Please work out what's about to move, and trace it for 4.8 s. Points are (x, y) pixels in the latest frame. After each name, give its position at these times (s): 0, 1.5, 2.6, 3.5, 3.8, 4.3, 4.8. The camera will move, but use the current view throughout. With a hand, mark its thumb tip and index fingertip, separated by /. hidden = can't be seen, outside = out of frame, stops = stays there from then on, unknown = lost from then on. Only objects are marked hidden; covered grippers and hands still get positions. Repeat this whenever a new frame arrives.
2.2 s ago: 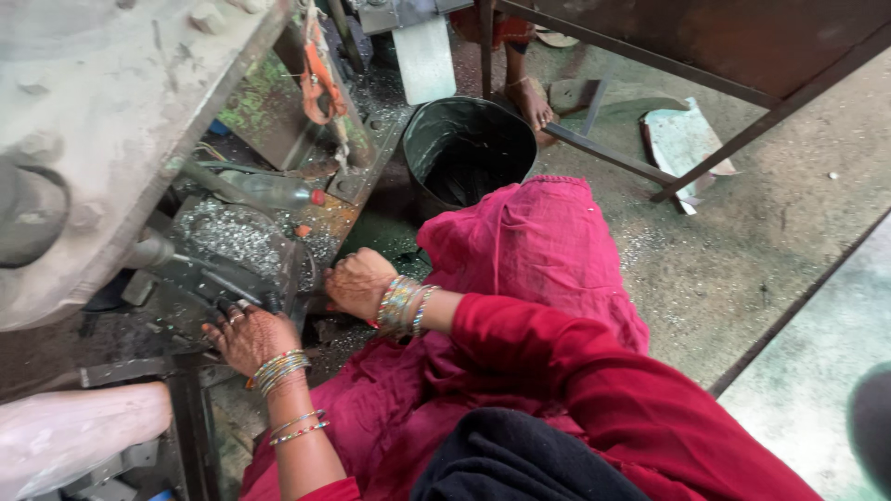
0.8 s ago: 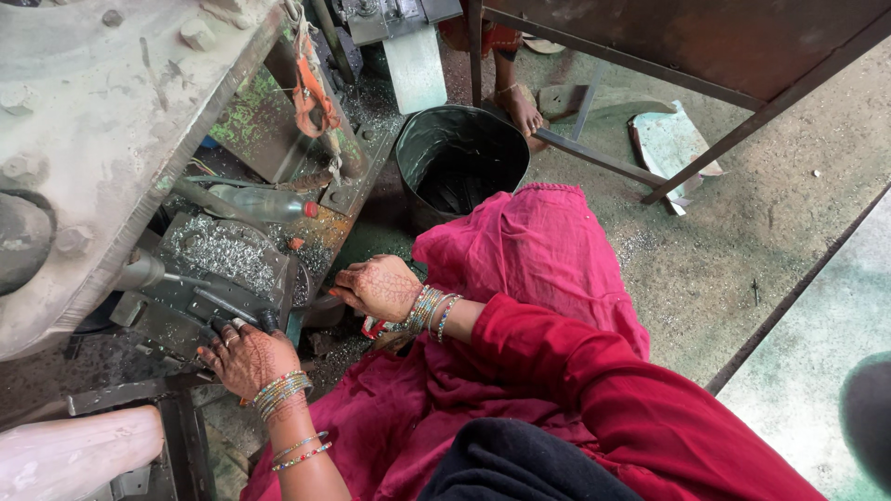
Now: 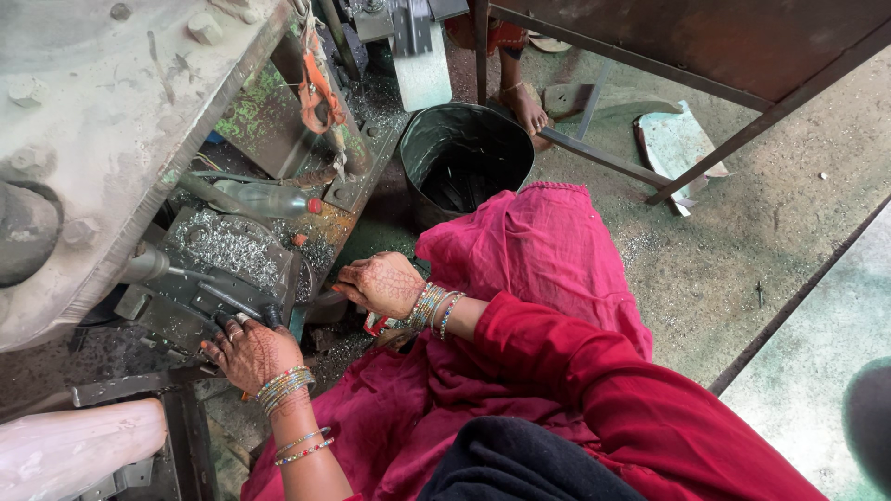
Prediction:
metal pipe lever handle: (317, 302) (323, 280) stops
right hand: (338, 293)/(344, 285) (415, 172)/(433, 149) (475, 179)/(484, 172) (479, 14)/(501, 10) (470, 95)/(489, 73) (435, 138)/(452, 132) (429, 160)/(448, 162)

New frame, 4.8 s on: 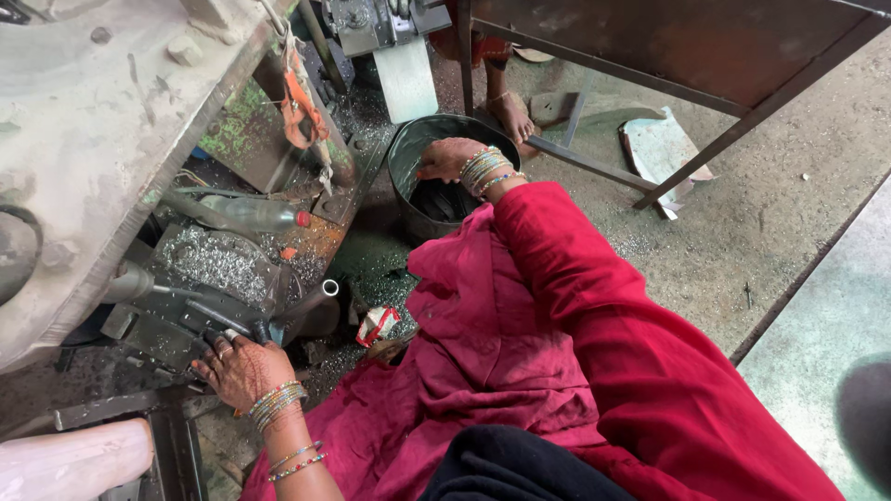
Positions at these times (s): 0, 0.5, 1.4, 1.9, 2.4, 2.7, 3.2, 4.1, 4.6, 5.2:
metal pipe lever handle: (310, 301) (310, 301) (310, 301) (310, 301) (310, 301) (310, 301) (310, 301) (333, 301) (334, 303) (322, 303)
dark metal hinge: (214, 320) (214, 318) (225, 303) (225, 327) (223, 309) (220, 315) (227, 297) (200, 302) (191, 291) (180, 281)
left hand: (262, 341)/(231, 338) (264, 338)/(231, 335) (265, 326)/(246, 320) (264, 340)/(248, 335) (267, 332)/(235, 324) (265, 335)/(234, 333) (265, 317)/(248, 316) (244, 313)/(224, 309) (238, 298)/(220, 294) (223, 294)/(221, 294)
right hand: (418, 174)/(437, 176) (418, 172)/(435, 174) (333, 300)/(326, 279) (446, 264)/(463, 238) (476, 282)/(472, 260) (499, 204)/(497, 197) (498, 162)/(502, 135) (348, 308)/(369, 287) (339, 304)/(376, 287) (330, 294)/(372, 291)

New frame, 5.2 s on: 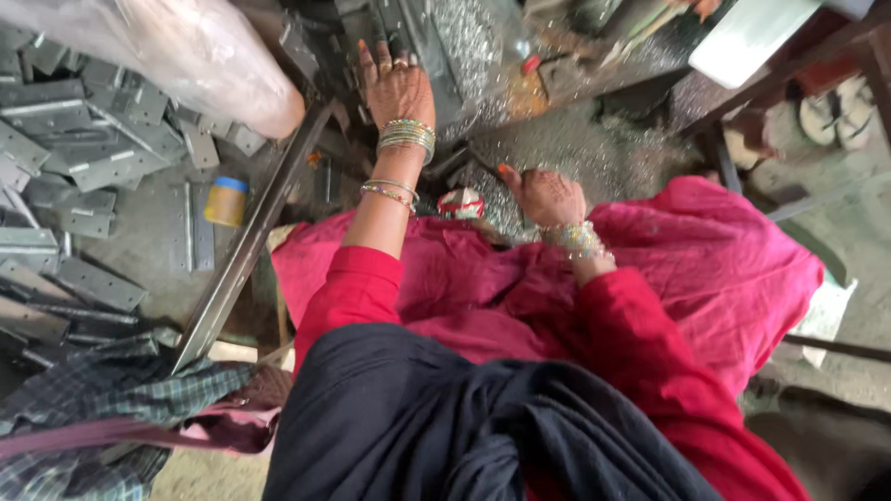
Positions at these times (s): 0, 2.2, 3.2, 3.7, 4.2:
dark metal hinge: (394, 31) hidden (155, 230) (165, 224) (178, 196)
right hand: (503, 164)/(526, 193) (500, 184)/(515, 169) (501, 183)/(514, 172) (514, 189)/(528, 182) (461, 125)/outside

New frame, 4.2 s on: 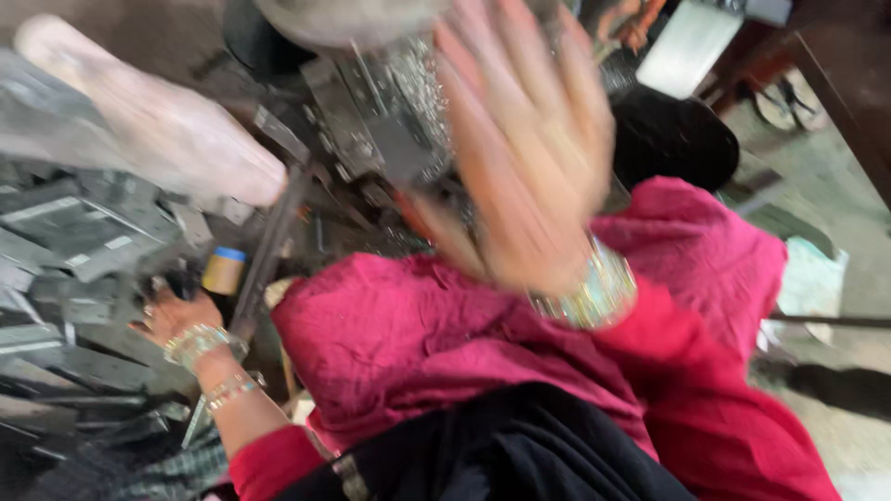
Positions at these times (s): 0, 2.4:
right hand: (395, 181)/(436, 36) (500, 217)/(510, 204)

